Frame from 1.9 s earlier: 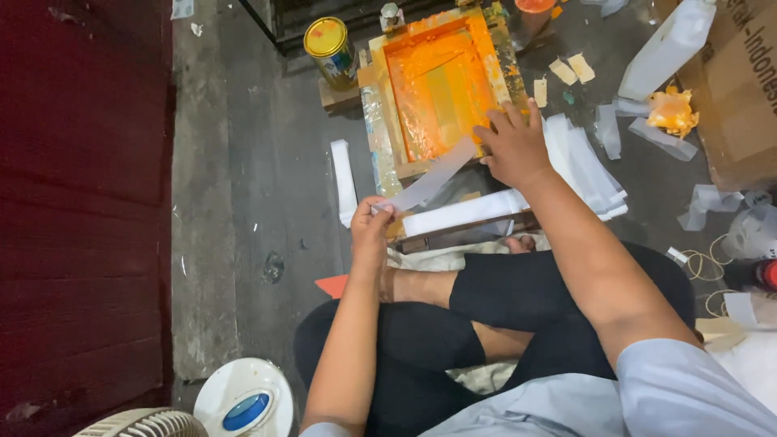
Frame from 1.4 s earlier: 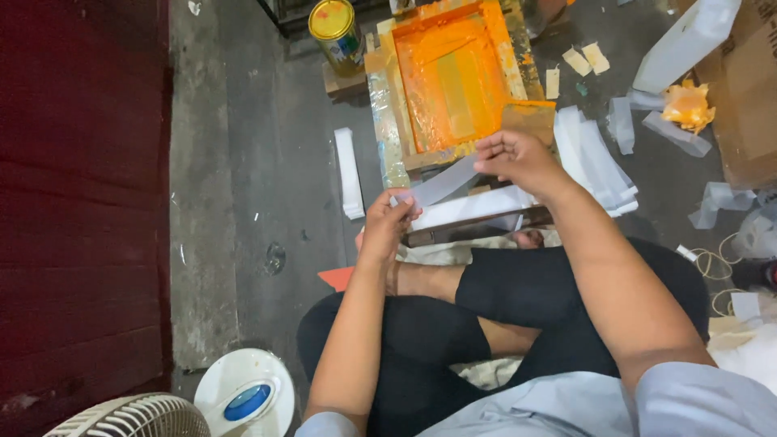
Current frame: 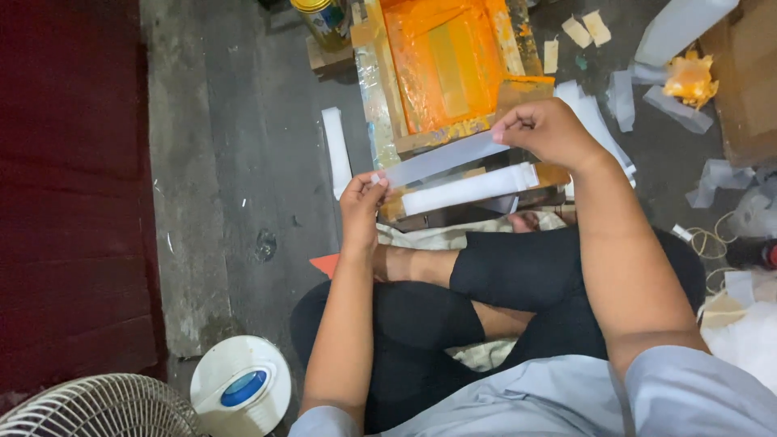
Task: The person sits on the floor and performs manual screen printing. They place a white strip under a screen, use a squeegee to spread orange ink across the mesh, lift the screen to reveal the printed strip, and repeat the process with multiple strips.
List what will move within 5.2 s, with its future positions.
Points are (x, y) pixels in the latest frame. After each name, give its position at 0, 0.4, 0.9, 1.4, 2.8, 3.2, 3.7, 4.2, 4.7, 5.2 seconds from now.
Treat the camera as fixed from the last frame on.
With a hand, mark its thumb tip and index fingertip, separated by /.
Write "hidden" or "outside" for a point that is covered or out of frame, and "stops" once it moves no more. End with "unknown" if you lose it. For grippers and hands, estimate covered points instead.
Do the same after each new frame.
translucent white strip: (442, 159) (446, 157) (454, 155) (458, 160) (440, 201) (438, 170) (357, 157) (331, 139) (334, 147) (331, 151)
left hand: (383, 181)/(382, 176) (383, 185)/(389, 180) (393, 185)/(392, 176) (394, 189)/(392, 177) (418, 204)/(424, 191) (375, 197)/(378, 182) (332, 199)/(329, 185) (330, 189)/(332, 180) (333, 183)/(333, 172) (337, 175)/(331, 171)
right hand: (499, 137)/(494, 131) (506, 127)/(503, 129) (502, 141)/(500, 111) (501, 149)/(491, 142) (445, 196)/(443, 197) (476, 158)/(471, 145) (377, 118)/(373, 115) (331, 97)/(321, 98) (331, 107)/(324, 113) (315, 137)/(299, 128)

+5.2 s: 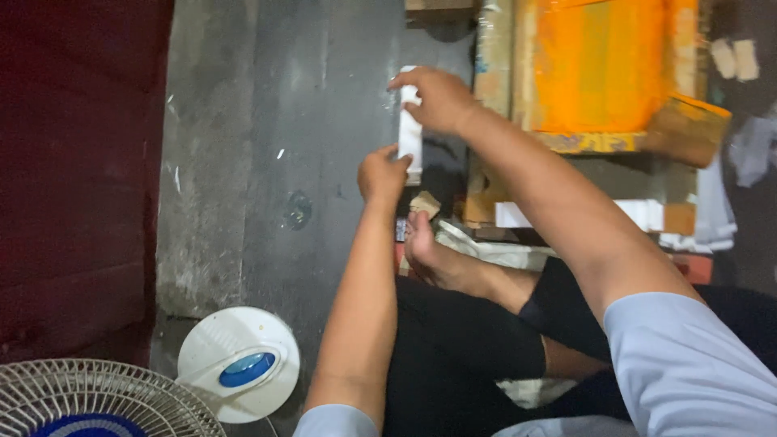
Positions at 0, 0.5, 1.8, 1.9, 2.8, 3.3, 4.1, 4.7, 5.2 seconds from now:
translucent white strip: (410, 125) (425, 133) stops
translucent white strip: hidden (572, 248) (577, 215) (580, 217) (621, 233) (584, 224) (631, 236) (634, 243) (646, 230)
left hand: (410, 156)/(398, 148) (436, 169)/(425, 159) (503, 220)/(504, 195) (502, 220)/(508, 194) (548, 224)/(560, 182) (556, 272)/(551, 220) (539, 270)/(551, 250) (544, 259)/(543, 244) (544, 251)/(545, 219)
right hand: (406, 106)/(389, 89) (557, 228)/(543, 203) (623, 227)/(615, 194) (622, 228)/(616, 195) (656, 253)/(646, 226) (574, 267)/(580, 259) (684, 197)/(677, 198) (700, 200)/(705, 178) (707, 203)/(702, 174)

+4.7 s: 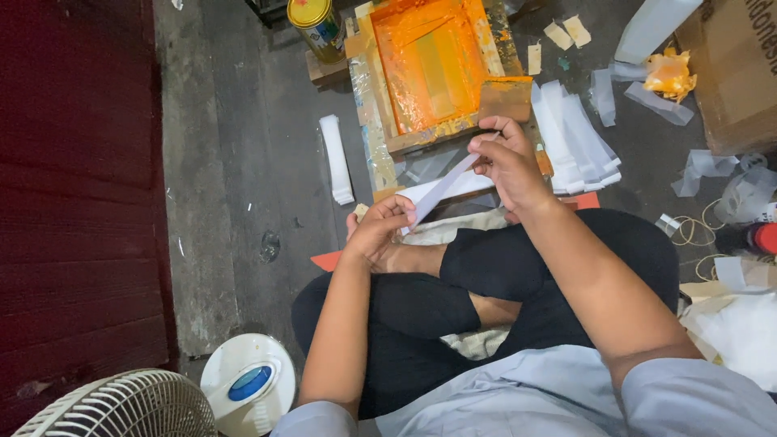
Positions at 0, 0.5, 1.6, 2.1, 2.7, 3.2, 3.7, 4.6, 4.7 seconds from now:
translucent white strip: (447, 183) (450, 172) (448, 164) (450, 165) (447, 176) (420, 200) (429, 188) (420, 172) (427, 161)
wooden squeegee: (505, 98) (505, 98) (505, 98) (505, 98) (505, 98) (490, 100) (485, 95) (501, 42) (504, 30)
wooden printing screen with orange ink: (432, 68) (432, 68) (432, 68) (432, 68) (432, 68) (432, 68) (430, 66) (428, 50) (425, 44)
left hand: (414, 218)/(412, 207) (412, 212)/(407, 189) (422, 211)/(411, 185) (422, 217)/(415, 188) (416, 220)/(411, 193) (409, 221)/(409, 197) (411, 218)/(412, 195) (412, 206)/(409, 177) (419, 195)/(416, 167)
right hand: (473, 141)/(482, 126) (478, 141)/(477, 124) (427, 199)/(427, 189) (462, 156)/(464, 145) (488, 131)/(486, 131) (478, 136)/(475, 94) (485, 123)/(473, 96) (480, 92)/(478, 65) (479, 75)/(476, 56)

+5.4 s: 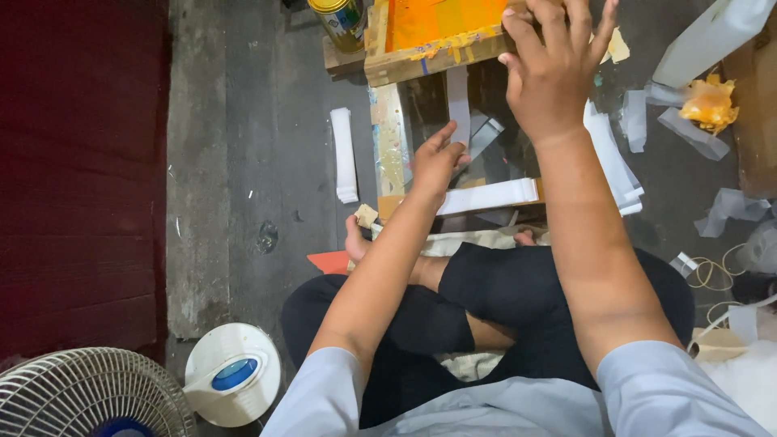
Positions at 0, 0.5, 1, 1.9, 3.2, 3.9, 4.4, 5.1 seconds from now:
translucent white strip: (458, 103) (457, 103) (461, 128) (461, 128) hidden hidden hidden hidden
wooden squeegee: (534, 10) outside (550, 11) (524, 85) (493, 83) (443, 82) (452, 116) (440, 71)
wooden printing screen with orange ink: (444, 19) (443, 13) (451, 16) (449, 57) (445, 64) stops
left hand: (461, 144)/(453, 122) (462, 141)/(453, 116) (430, 178)/(420, 140) (395, 189)/(399, 174) (388, 168)/(395, 157) stops
right hand: (507, 45)/(507, 21) (508, 48)/(507, 25) (504, 67)/(508, 36) (503, 119)/(498, 98) (514, 87)/(489, 92) (454, 101)/(442, 87) (459, 115)/(454, 116) (445, 84)/(441, 73)

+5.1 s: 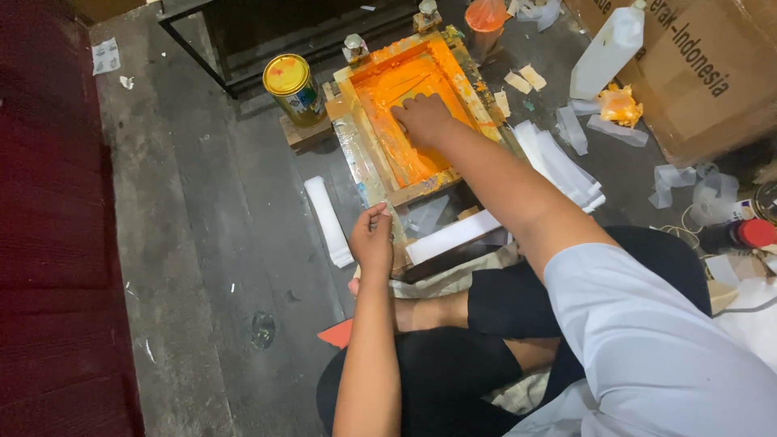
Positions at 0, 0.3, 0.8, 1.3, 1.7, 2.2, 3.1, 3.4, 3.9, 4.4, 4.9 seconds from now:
wooden squeegee: (404, 124) (420, 151) (416, 146) (408, 126) (433, 162) (405, 115) (431, 165) (411, 134) (407, 133) (428, 171) (399, 114)
right hand: (411, 134)/(406, 126) (435, 161)/(417, 151) (421, 152)/(421, 146) (417, 140)/(410, 127) (448, 167)/(437, 165) (423, 122)/(409, 125) (439, 164)/(432, 172) (419, 135)/(411, 142) (413, 136)/(407, 132) (438, 178)/(433, 175) (408, 118)/(401, 118)

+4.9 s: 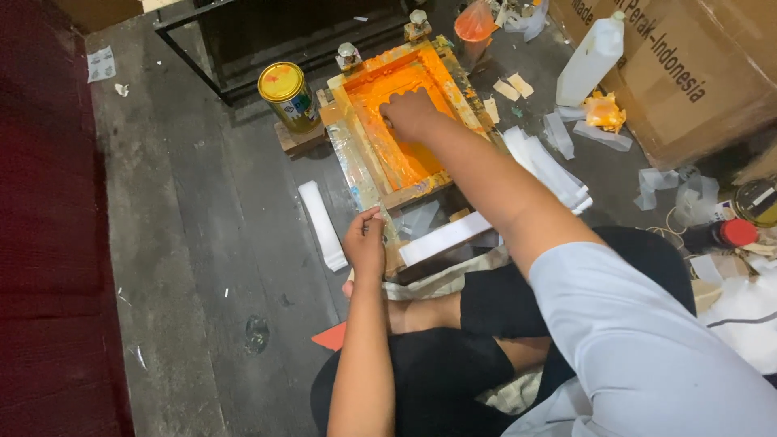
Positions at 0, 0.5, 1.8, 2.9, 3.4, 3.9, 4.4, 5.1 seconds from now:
wooden squeegee: (390, 121) (399, 142) (401, 154) (389, 135) (416, 174) (391, 116) (397, 143) (414, 182)
right hand: (398, 125)/(392, 125) (404, 146)/(394, 138) (408, 160)/(403, 157) (394, 141)/(391, 133) (422, 184)/(421, 177) (400, 123)/(391, 118) (404, 144)/(398, 146) (427, 186)/(419, 185)

